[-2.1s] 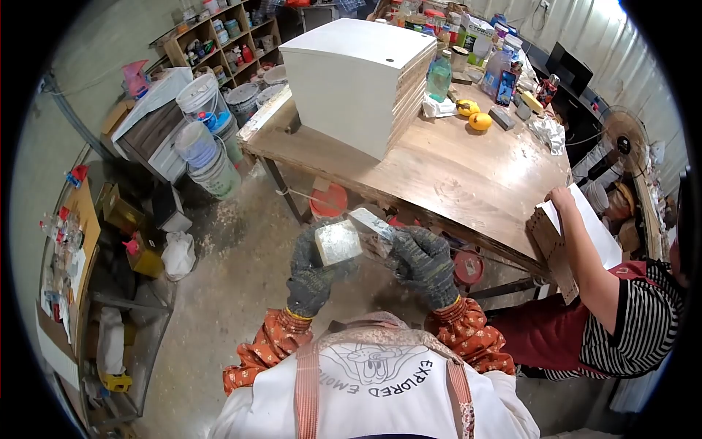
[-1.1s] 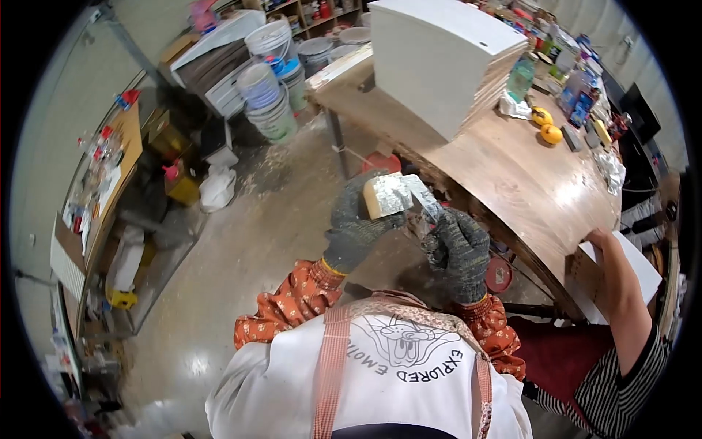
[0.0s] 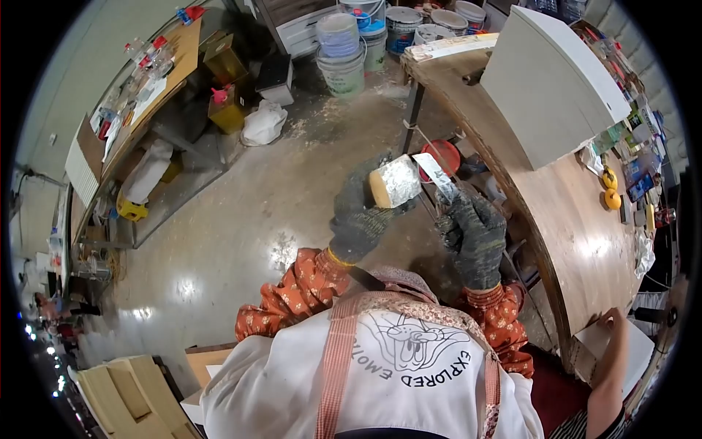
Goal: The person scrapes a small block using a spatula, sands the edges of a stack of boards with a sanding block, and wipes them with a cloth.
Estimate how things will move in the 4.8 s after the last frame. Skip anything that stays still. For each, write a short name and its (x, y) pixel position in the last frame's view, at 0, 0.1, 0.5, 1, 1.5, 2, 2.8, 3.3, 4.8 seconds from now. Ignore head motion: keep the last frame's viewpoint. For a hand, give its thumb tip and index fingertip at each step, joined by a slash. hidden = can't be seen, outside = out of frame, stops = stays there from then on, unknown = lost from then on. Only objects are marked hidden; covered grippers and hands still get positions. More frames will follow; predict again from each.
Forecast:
small yellow sanding block with silvery face: (395, 182) (385, 177) (376, 176) (485, 238) (548, 274) (531, 259) (523, 242) (521, 228) (477, 213)
narrow metal spatula: (435, 176) (421, 179) (405, 205) (523, 260) (562, 301) (547, 284) (536, 255) (588, 319) (495, 250)
left hand: (410, 209)/(382, 162) (400, 203)/(375, 158) (381, 199)/(369, 161) (479, 266)/(489, 224) (538, 298)/(555, 260) (523, 287)/(535, 241) (519, 272)/(527, 223) (513, 261)/(523, 195) (472, 240)/(478, 193)
right hand: (453, 203)/(446, 198) (435, 206)/(441, 198) (412, 234)/(410, 208) (528, 283)/(518, 274) (565, 317)/(558, 305) (551, 306)/(548, 297) (525, 294)/(542, 279) (579, 357)/(584, 349) (490, 283)/(509, 259)

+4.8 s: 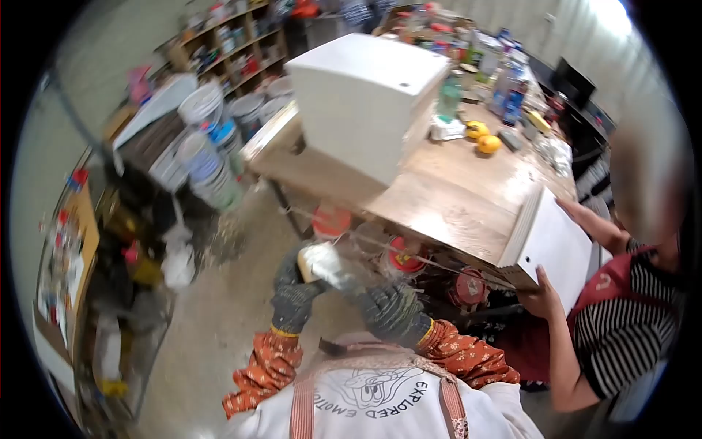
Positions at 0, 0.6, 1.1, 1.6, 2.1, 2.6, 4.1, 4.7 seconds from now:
small yellow sanding block with silvery face: (318, 262) (344, 263) (361, 268) (347, 263) (299, 280) (225, 296) (110, 333) (92, 368)
narrow metal spatula: (341, 281) (393, 264) (386, 266) (378, 268) (327, 275) (241, 280) (111, 312) hidden
left hand: (328, 283)/(310, 247) (357, 284)/(343, 249) (370, 285)/(362, 259) (361, 281)/(344, 254) (314, 295)/(292, 264) (244, 313)/(217, 283) (116, 327)/(106, 332) (94, 363)/(92, 369)
right hand: (359, 307)/(355, 281) (416, 281)/(405, 274) (396, 284)/(399, 273) (403, 286)/(396, 269) (355, 269)/(348, 278) (279, 299)/(265, 289) (110, 298)/(114, 303) (87, 323)/(85, 323)

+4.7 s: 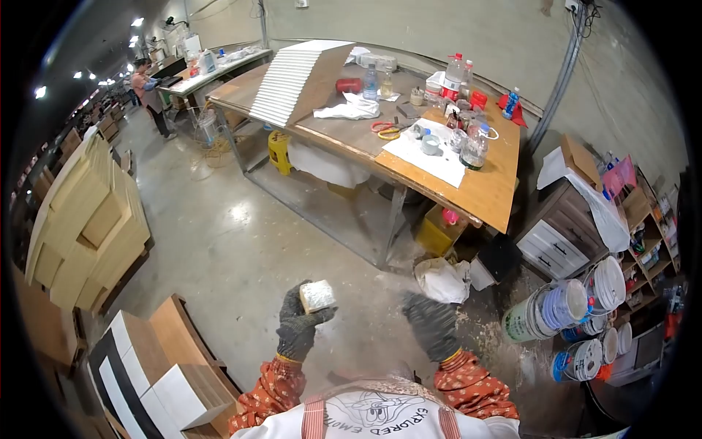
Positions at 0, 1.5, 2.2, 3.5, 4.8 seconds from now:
small yellow sanding block with silvery face: (317, 296) (285, 153) (267, 114) (302, 74) (317, 50)
left hand: (331, 313)/(311, 285) (292, 155)/(281, 144) (264, 122)/(271, 106) (294, 53)/(299, 49) (294, 51)/(298, 45)
right hand: (409, 308)/(406, 299) (303, 145)/(295, 155) (272, 102)/(263, 113) (295, 74)/(312, 72) (314, 53)/(324, 43)

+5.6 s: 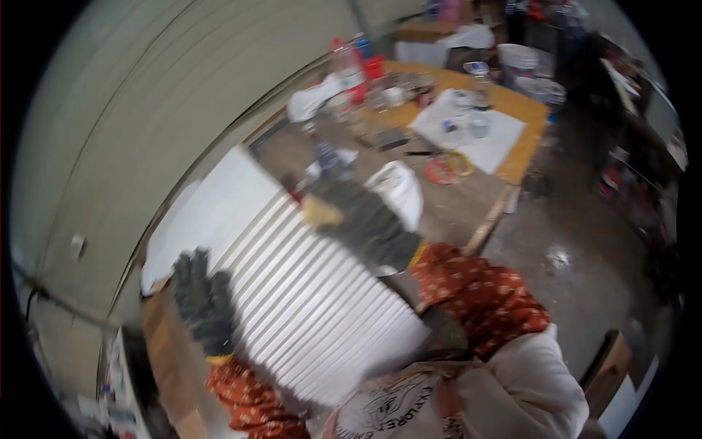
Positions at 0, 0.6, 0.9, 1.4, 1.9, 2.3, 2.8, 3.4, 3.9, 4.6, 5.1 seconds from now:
small yellow sanding block with silvery face: (320, 210) (327, 215) (337, 223) (357, 232) (362, 242) (376, 247) (361, 256) (384, 266) (398, 284) (447, 351) (471, 326)
left hand: (219, 276)/(203, 256) (214, 278)/(196, 259) (218, 281)/(198, 258) (214, 280)/(195, 260) (216, 278)/(195, 258) (218, 277)/(199, 258) (223, 276)/(204, 256) (216, 278)/(196, 258) (218, 276)/(195, 255) (237, 302)/(205, 276) (305, 362)/(271, 354)
right hand: (322, 226)/(313, 184) (326, 234)/(320, 185) (333, 241)/(330, 196) (355, 245)/(355, 211) (357, 259)/(359, 218) (371, 268)/(374, 229) (362, 272)/(358, 232) (378, 281)/(383, 237) (391, 293)/(396, 255) (434, 367)/(454, 328) (461, 345)/(480, 300)

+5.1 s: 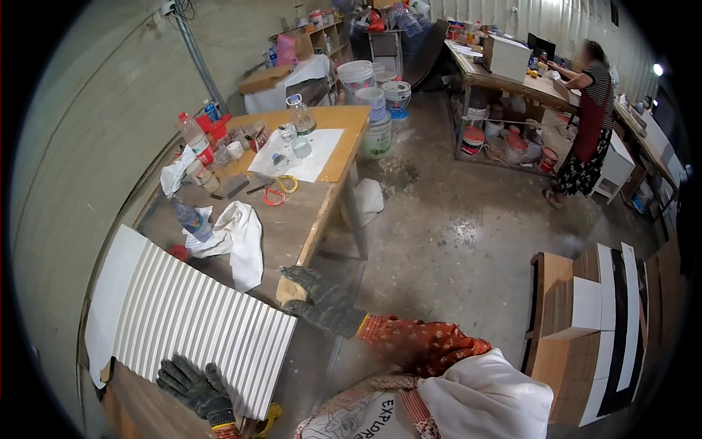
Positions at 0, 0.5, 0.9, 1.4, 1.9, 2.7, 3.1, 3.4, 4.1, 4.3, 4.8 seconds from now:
small yellow sanding block with silvery face: (291, 290) (288, 280) (251, 284) (241, 303) (258, 311) (275, 305) (278, 312) (287, 312) (306, 320) stops
left hand: (202, 365)/(171, 357) (208, 368)/(180, 359) (211, 375)/(180, 369) (211, 380)/(181, 373) (212, 385)/(183, 380) (213, 383)/(183, 375) stops
right hand: (291, 307)/(287, 268) (287, 291)/(282, 265) (253, 296)/(246, 267) (246, 313)/(231, 289) (262, 321)/(248, 295) (278, 316)/(266, 289) (282, 321)/(268, 298) (292, 320)/(279, 298) (308, 330)/(301, 305) (305, 336)/(296, 312) (306, 332)/(296, 304)

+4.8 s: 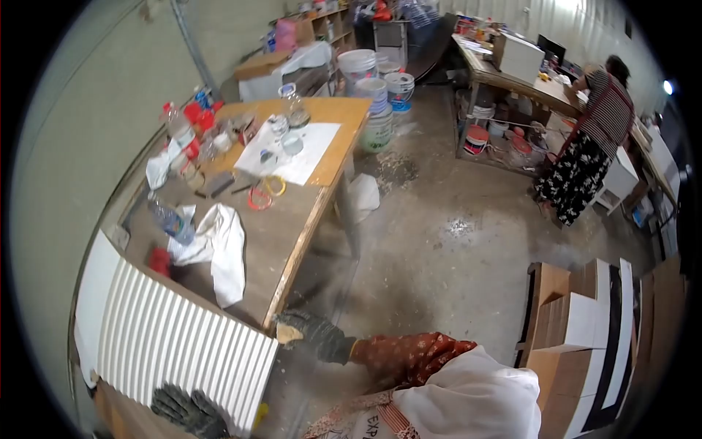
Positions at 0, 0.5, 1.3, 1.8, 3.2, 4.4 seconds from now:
small yellow sanding block with silvery face: (287, 333) (287, 346) (243, 385) (241, 395) (117, 358) (158, 380)
left hand: (191, 394)/(166, 386) (200, 399)/(170, 392) (214, 405)/(196, 391) (216, 412)/(201, 404) (194, 416)/(183, 413) (195, 416)/(187, 413)
right hand: (289, 343)/(278, 313) (292, 358)/(277, 328) (243, 397)/(243, 370) (245, 405)/(239, 383) (125, 359)/(101, 350) (166, 385)/(142, 370)

